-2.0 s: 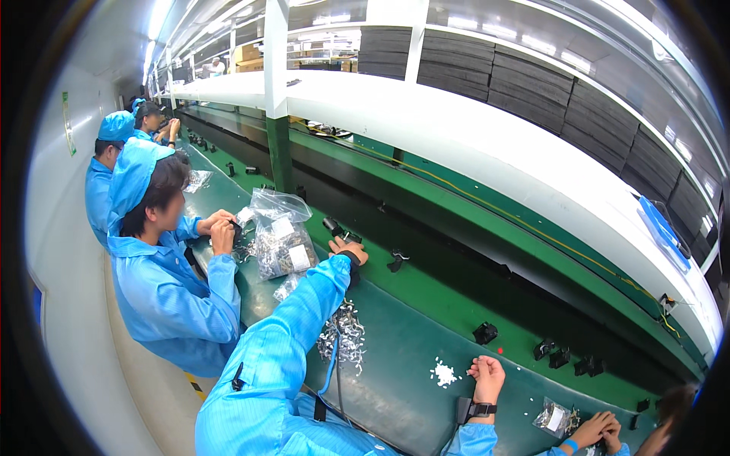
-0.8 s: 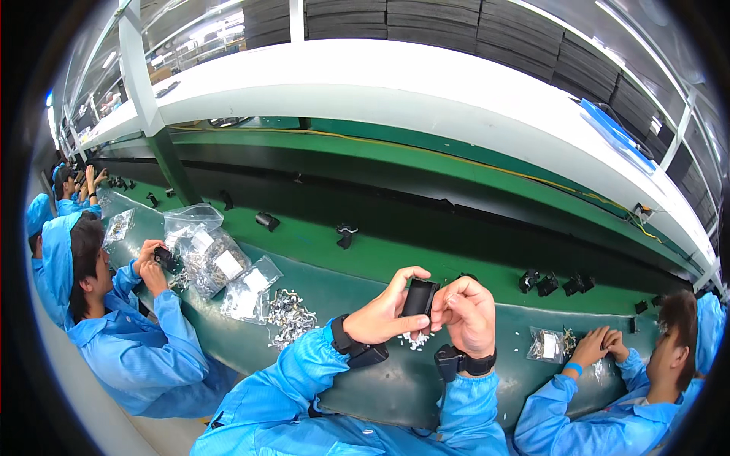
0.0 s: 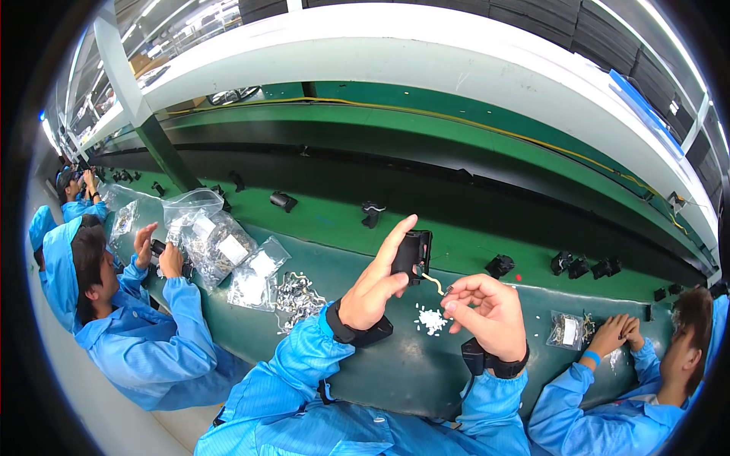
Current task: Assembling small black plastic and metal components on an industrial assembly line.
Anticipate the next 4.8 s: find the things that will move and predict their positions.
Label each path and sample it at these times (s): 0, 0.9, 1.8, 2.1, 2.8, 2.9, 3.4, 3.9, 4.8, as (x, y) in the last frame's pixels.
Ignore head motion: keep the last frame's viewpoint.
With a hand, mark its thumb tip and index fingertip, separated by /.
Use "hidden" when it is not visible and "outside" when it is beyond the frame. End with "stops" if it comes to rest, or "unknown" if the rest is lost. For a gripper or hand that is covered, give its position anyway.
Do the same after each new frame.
black plastic housing: (412, 255) (417, 281) (426, 286) (417, 281) (415, 298) (415, 300) (418, 292) (430, 289) (425, 279)
thin flex ribbon cable: (433, 282) (428, 311) (423, 310) (425, 306) (415, 317) (414, 318) (415, 306) (419, 299) (420, 299)
left hand: (406, 270)/(408, 220) (401, 303)/(445, 260) (408, 312)/(438, 248) (413, 310)/(430, 238) (416, 329)/(435, 260) (414, 332)/(438, 264) (420, 318)/(437, 262) (415, 304)/(443, 283) (424, 310)/(442, 286)
right hand: (450, 303)/(450, 292) (439, 323)/(448, 320) (429, 315)/(439, 310) (433, 313)/(443, 308) (431, 313)/(431, 308) (433, 315)/(430, 311) (432, 305)/(432, 304) (437, 304)/(430, 291) (441, 308)/(439, 299)

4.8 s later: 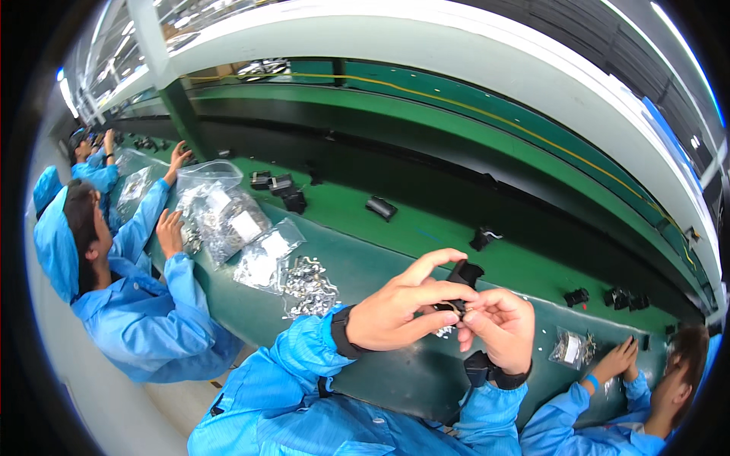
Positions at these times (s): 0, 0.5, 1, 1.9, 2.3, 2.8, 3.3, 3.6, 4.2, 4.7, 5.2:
black plastic housing: (459, 285) (459, 293) (460, 309) (457, 310) (450, 312) (443, 309) (450, 297) (463, 298) (441, 311) (434, 318) (439, 337)
thin flex ribbon cable: (449, 304) (457, 299) (454, 302) (453, 303) (449, 304) (442, 301) (447, 288) (461, 289) (439, 303) (430, 312) (435, 335)
left hand: (453, 317)/(476, 295) (459, 305)/(471, 276) (461, 311)/(460, 301) (460, 316)/(459, 298) (459, 326)/(458, 298) (455, 322)/(452, 300) (454, 302)/(453, 285) (469, 303)/(460, 286) (453, 317)/(446, 306) (449, 324)/(440, 308) (451, 346)/(444, 325)
right hand: (469, 317)/(468, 307) (481, 307)/(479, 302) (478, 313)/(471, 307) (475, 321)/(469, 312) (467, 328)/(465, 319) (453, 333)/(459, 323) (462, 313)/(471, 304) (478, 306)/(484, 297) (446, 328)/(459, 323) (447, 334)/(455, 323) (459, 351)/(457, 341)

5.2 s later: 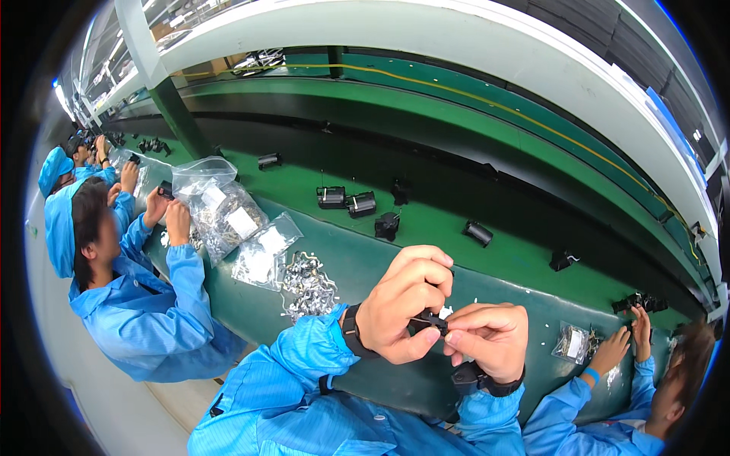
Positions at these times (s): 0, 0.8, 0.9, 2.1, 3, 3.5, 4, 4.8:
black plastic housing: (428, 324) (433, 282) (433, 281) (459, 284) (450, 262) (450, 263) (459, 283) (463, 285)
thin flex ribbon cable: (423, 321) (430, 274) (431, 273) (464, 286) (454, 287) (466, 283) hidden hidden
left hand: (440, 332)/(432, 311) (441, 292)/(435, 277) (441, 282)/(436, 269) (460, 305)/(453, 299) (439, 282)/(437, 286) (443, 283)/(443, 285) (446, 304)/(450, 294) (448, 312)/(444, 298)
right hand: (449, 338)/(447, 327) (449, 302)/(446, 289) (453, 292)/(452, 278) (493, 285)/(495, 282) (459, 298)/(456, 293) (467, 296)/(466, 292) (474, 293)/(477, 284) (471, 300)/(480, 279)

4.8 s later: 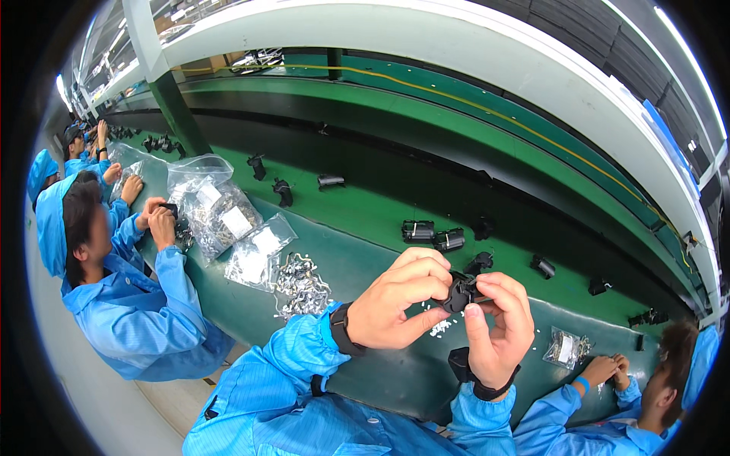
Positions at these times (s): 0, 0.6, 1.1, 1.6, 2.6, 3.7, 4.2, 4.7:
black plastic housing: (461, 292) (452, 291) (442, 294) (444, 293) (426, 304) (434, 313) (445, 313) (432, 291)
left hand: (445, 318)/(441, 305) (444, 316)/(440, 308) (438, 307)/(436, 297) (437, 311)/(436, 298) (427, 308)/(424, 305) (428, 314)/(432, 315) (442, 325)/(441, 314) (429, 311)/(433, 289)
right hand: (468, 306)/(478, 286) (452, 313)/(470, 303) (438, 318)/(453, 300) (444, 316)/(462, 298) (422, 324)/(448, 302) (453, 324)/(460, 307) (462, 326)/(467, 311) (436, 297)/(449, 274)

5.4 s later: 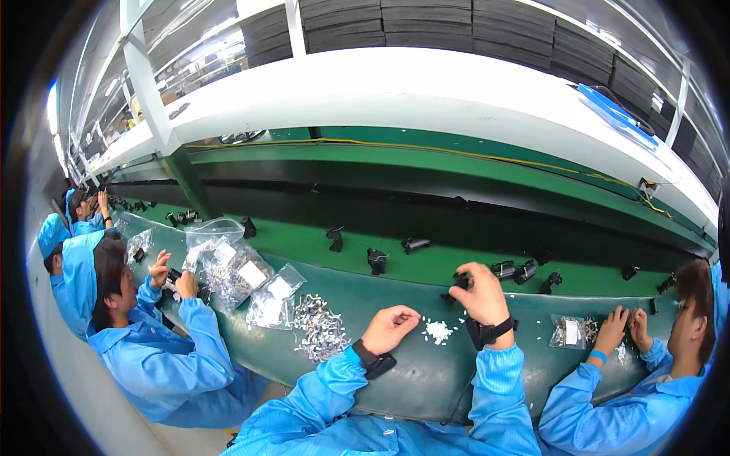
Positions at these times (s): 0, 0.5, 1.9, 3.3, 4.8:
black plastic housing: (457, 287) (459, 266) (501, 265) stops
black plastic housing: (415, 244) (415, 244) (457, 282) hidden (515, 378)
black plastic housing: (502, 270) (502, 270) (502, 270) (501, 314) (493, 346)
left hand: (416, 321)/(419, 317) (424, 324)/(426, 323) (424, 327)/(424, 326) (427, 327)/(428, 326) (349, 374)/(352, 374)
right hand: (455, 290)/(463, 271) (457, 271)/(463, 254) (446, 312)/(464, 270) (501, 329)/(511, 311) (357, 348)/(358, 343)

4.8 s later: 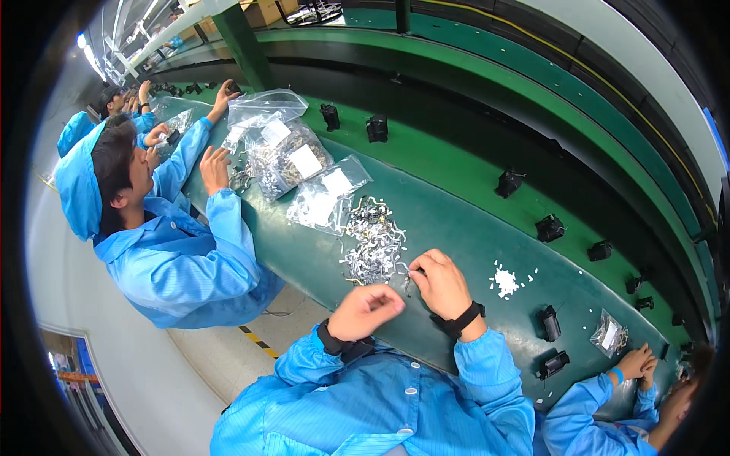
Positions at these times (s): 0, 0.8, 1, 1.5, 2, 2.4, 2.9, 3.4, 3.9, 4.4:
thin flex ribbon cable: (404, 271) (408, 260) (414, 267) (454, 306) (473, 324) (463, 333) (468, 323) (458, 320) (466, 322) (569, 325)
left hand: (399, 307)/(401, 307) (393, 269)/(396, 253) (399, 271)/(404, 257) (446, 310)/(449, 309) (466, 331)/(470, 326) (452, 323)/(451, 326) (458, 312)/(455, 321) (446, 307)/(444, 318) (456, 316)/(459, 322) (469, 316)/(475, 329)
right hand: (413, 275)/(415, 270) (423, 261)/(423, 255) (429, 263)/(427, 256) (473, 319)/(475, 310) (479, 333)/(483, 324) (489, 321)/(493, 308) (480, 328)/(482, 314) (490, 314)/(492, 305) (478, 329)/(476, 317) (565, 338)/(567, 333)

